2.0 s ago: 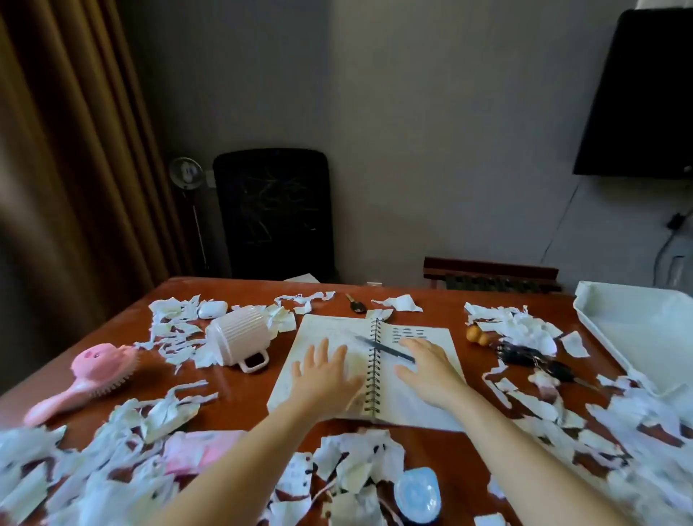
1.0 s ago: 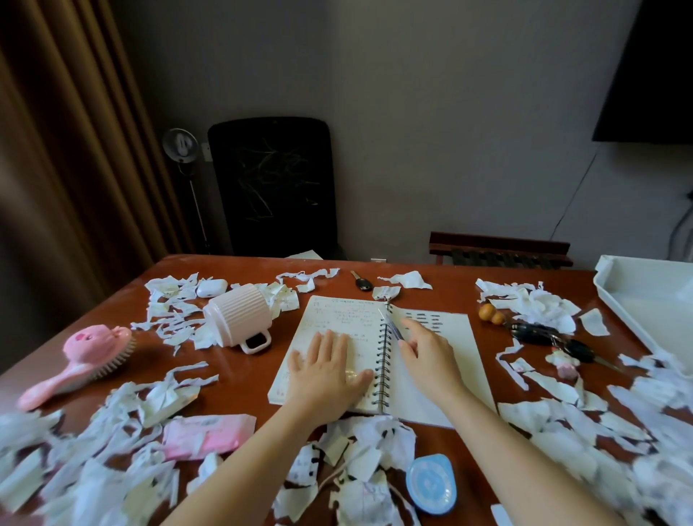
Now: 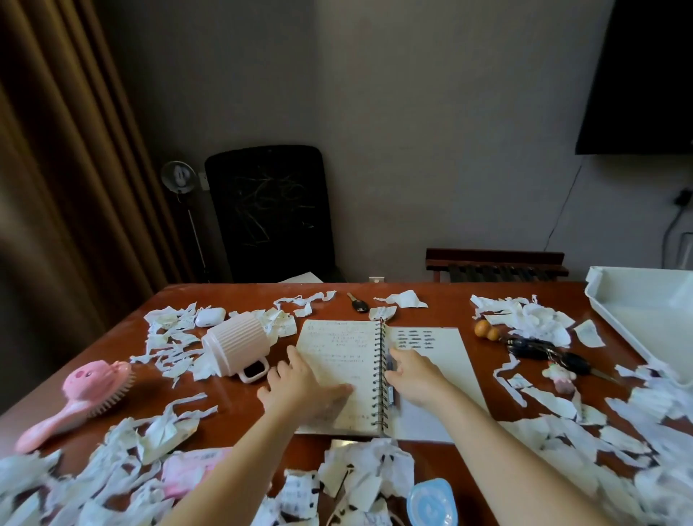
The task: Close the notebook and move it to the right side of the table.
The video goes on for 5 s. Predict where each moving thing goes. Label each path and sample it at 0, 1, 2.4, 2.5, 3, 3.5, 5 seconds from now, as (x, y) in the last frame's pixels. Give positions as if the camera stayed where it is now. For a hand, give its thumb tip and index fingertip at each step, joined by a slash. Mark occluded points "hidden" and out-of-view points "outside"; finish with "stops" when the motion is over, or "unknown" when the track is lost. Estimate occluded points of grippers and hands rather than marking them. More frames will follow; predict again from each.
spiral notebook: (381, 382) (384, 373) (426, 370) (428, 369) (417, 369) (407, 367) outside
pen: (390, 369) (370, 380) hidden hidden hidden hidden hidden
left hand: (355, 382)/(287, 344) (369, 322)/(371, 273) (433, 395)/(420, 365) (435, 396)/(422, 369) (401, 371)/(357, 337) (393, 347)/(366, 355) outside/(663, 350)
right hand: (385, 370)/(384, 362) (383, 366)/(367, 367) (469, 348)/(441, 360) (442, 357)/(433, 359) (434, 358)/(433, 351) (425, 352)/(420, 343) outside

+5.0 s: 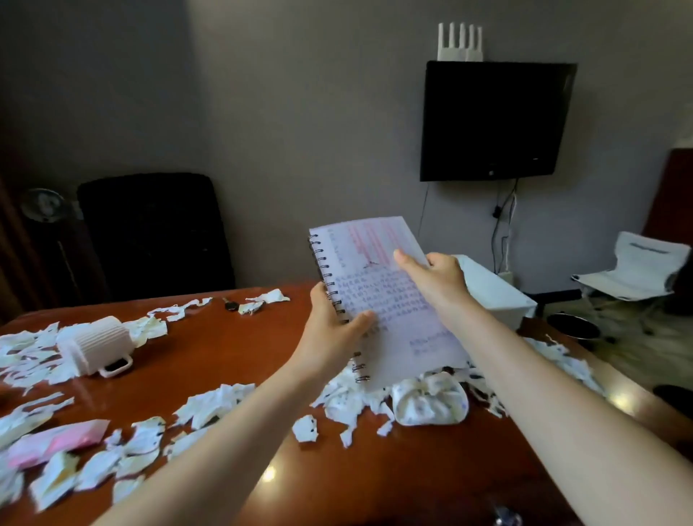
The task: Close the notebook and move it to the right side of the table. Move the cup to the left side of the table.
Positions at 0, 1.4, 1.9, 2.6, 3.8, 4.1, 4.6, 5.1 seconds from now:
spiral notebook: (384, 300) (641, 368) (614, 375) (563, 388) (553, 387) (549, 382) (562, 365) (562, 365)
white storage box: (493, 293) (493, 293) (493, 293) (493, 293) (439, 294) (449, 288) (455, 289) (455, 289)
bunch of torn paper scraps: (563, 363) (566, 375) (522, 371) (473, 374) (480, 371) stops
left hand: (371, 307)/(345, 277) (579, 378)/(578, 356) (531, 374)/(530, 350) (483, 359)/(482, 340) (508, 302)/(509, 296) (518, 305)/(511, 293) (467, 319)/(462, 314) (289, 349)/(287, 343)
right hand: (395, 249)/(411, 276) (654, 325)/(679, 351) (625, 332)/(645, 353) (579, 345)/(595, 367) (575, 336)/(575, 333) (572, 333)/(571, 330) (476, 315)/(468, 323) (308, 331)/(304, 346)

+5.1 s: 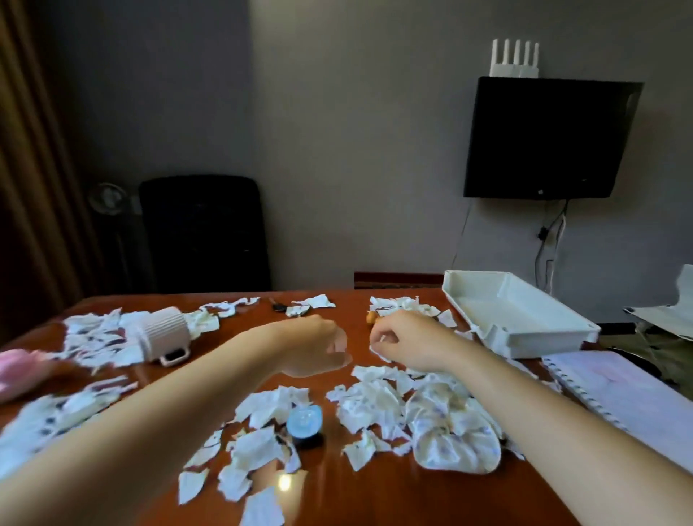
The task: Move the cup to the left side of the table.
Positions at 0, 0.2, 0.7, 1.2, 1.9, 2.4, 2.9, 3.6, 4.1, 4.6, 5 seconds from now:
pale pink ribbed cup: (158, 335) (158, 335) (158, 335) (161, 333) (173, 340) (157, 360) (162, 359) (91, 308) outside outside outside
left hand: (354, 357)/(349, 351) (276, 360)/(275, 356) (149, 354)/(159, 336) (159, 317)/(146, 300) (168, 339)/(163, 327) (165, 376)/(158, 342) (181, 359)/(169, 320) (123, 309)/(90, 267) (17, 301)/outside (13, 327)/outside (3, 322)/outside
right hand: (374, 341)/(368, 355) (298, 347)/(294, 353) (197, 347)/(196, 343) (174, 329)/(178, 323) (173, 324)/(176, 323) (156, 362)/(160, 365) (195, 344)/(192, 352) (136, 293)/(134, 298) (22, 291)/(24, 301) (18, 323)/(15, 331) (31, 324)/(26, 326)

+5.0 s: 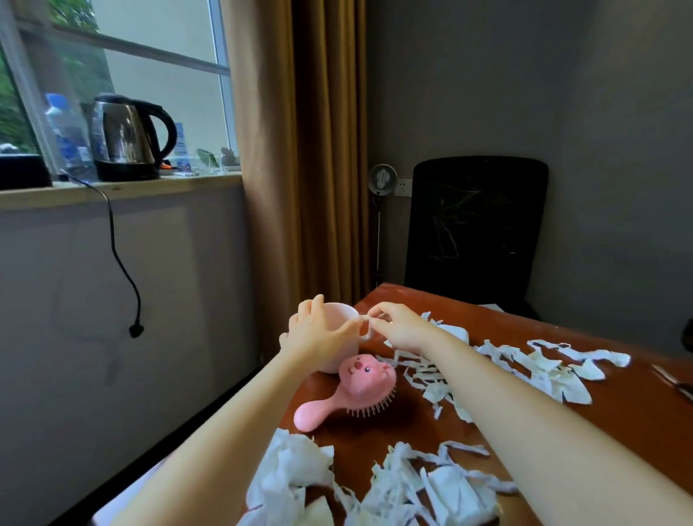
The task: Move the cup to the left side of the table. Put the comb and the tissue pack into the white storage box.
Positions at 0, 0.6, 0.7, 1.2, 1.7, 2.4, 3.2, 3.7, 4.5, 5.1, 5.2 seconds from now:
pink cartoon hairbrush: (357, 388) (357, 388) (357, 388) (357, 388) (357, 388) (357, 388) (361, 382) (407, 400) outside hidden hidden
pink tissue pack: outside outside outside outside outside (620, 496) (604, 462) (596, 445) outside hidden hidden
left hand: (359, 314)/(322, 292) (429, 405)/(414, 366) (437, 431)/(424, 388) outside/(406, 469) outside/(417, 480) outside/(415, 482) (370, 399)/(350, 380) (397, 408)/(384, 418) outside unknown
right hand: (371, 318)/(364, 317) (473, 398)/(451, 366) (495, 434)/(469, 399) outside/(489, 504) outside (613, 455)/(615, 442) unknown

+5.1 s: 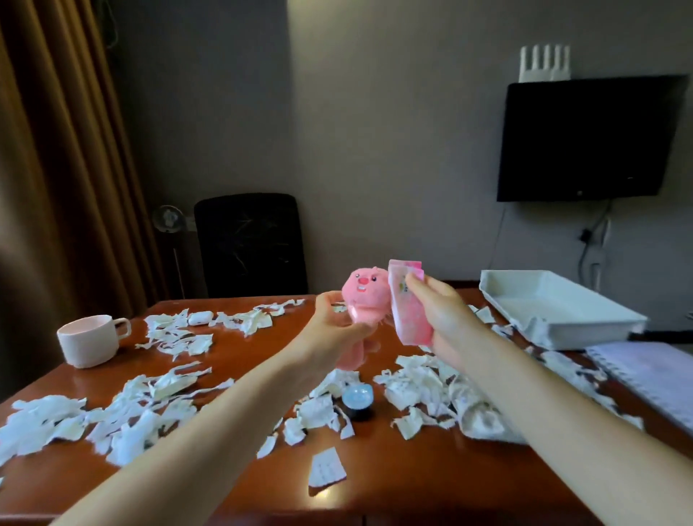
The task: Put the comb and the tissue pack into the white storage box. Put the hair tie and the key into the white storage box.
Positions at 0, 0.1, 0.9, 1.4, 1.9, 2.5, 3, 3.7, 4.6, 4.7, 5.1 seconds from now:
pink cartoon hairbrush: (364, 304) (383, 304) (495, 284) (514, 268) (537, 300) (535, 307) (530, 311) stops
pink tissue pack: (409, 303) (428, 306) (529, 282) (559, 300) (557, 320) (559, 328) stops
left hand: (380, 319)/(356, 295) (410, 321)/(393, 300) (505, 275)/(486, 290) (520, 258)/(502, 254) (546, 293)/(517, 296) (547, 299)/(509, 308) (535, 308)/(512, 308) (505, 321)/(498, 310) (503, 391)/(484, 359) (505, 381)/(475, 359) (496, 394)/(465, 381)
right hand: (403, 277)/(392, 280) (421, 280)/(409, 283) (525, 263)/(516, 269) (558, 290)/(554, 280) (558, 298)/(547, 305) (551, 291)/(549, 310) (530, 302)/(535, 320) (534, 296)/(533, 290) (513, 363)/(509, 360) (513, 363)/(515, 370) (513, 380)/(511, 363)

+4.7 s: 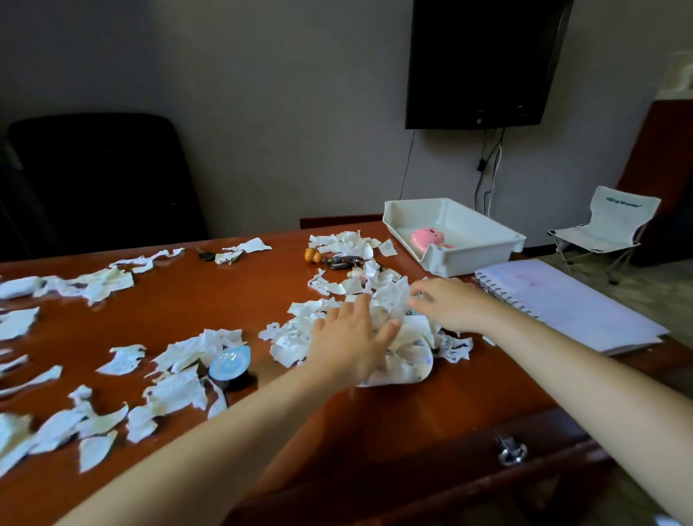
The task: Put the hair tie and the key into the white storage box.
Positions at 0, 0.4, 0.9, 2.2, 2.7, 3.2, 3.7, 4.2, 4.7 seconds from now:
white satin scrunchie: (398, 356) (385, 351) (363, 332) (417, 204) (420, 217) (415, 228) stops
small blue-lidded capsule: (424, 315) (423, 315) (429, 295) (473, 232) (471, 243) hidden hidden hidden hidden
left hand: (397, 319)/(369, 298) (389, 332)/(360, 322) (375, 309)/(344, 311) (406, 197)/(406, 193) (416, 214)/(416, 216) (407, 223)/(401, 223) (420, 217)/(418, 213) (351, 238)/(351, 235) (277, 344)/(273, 317)
right hand: (406, 297)/(410, 303) (407, 314)/(406, 296) (412, 299)/(410, 280) (466, 234)/(462, 232) (463, 244)/(465, 246) (466, 245)/(468, 243) (455, 222)/(451, 224) (381, 246)/(382, 246) (334, 293)/(332, 294)

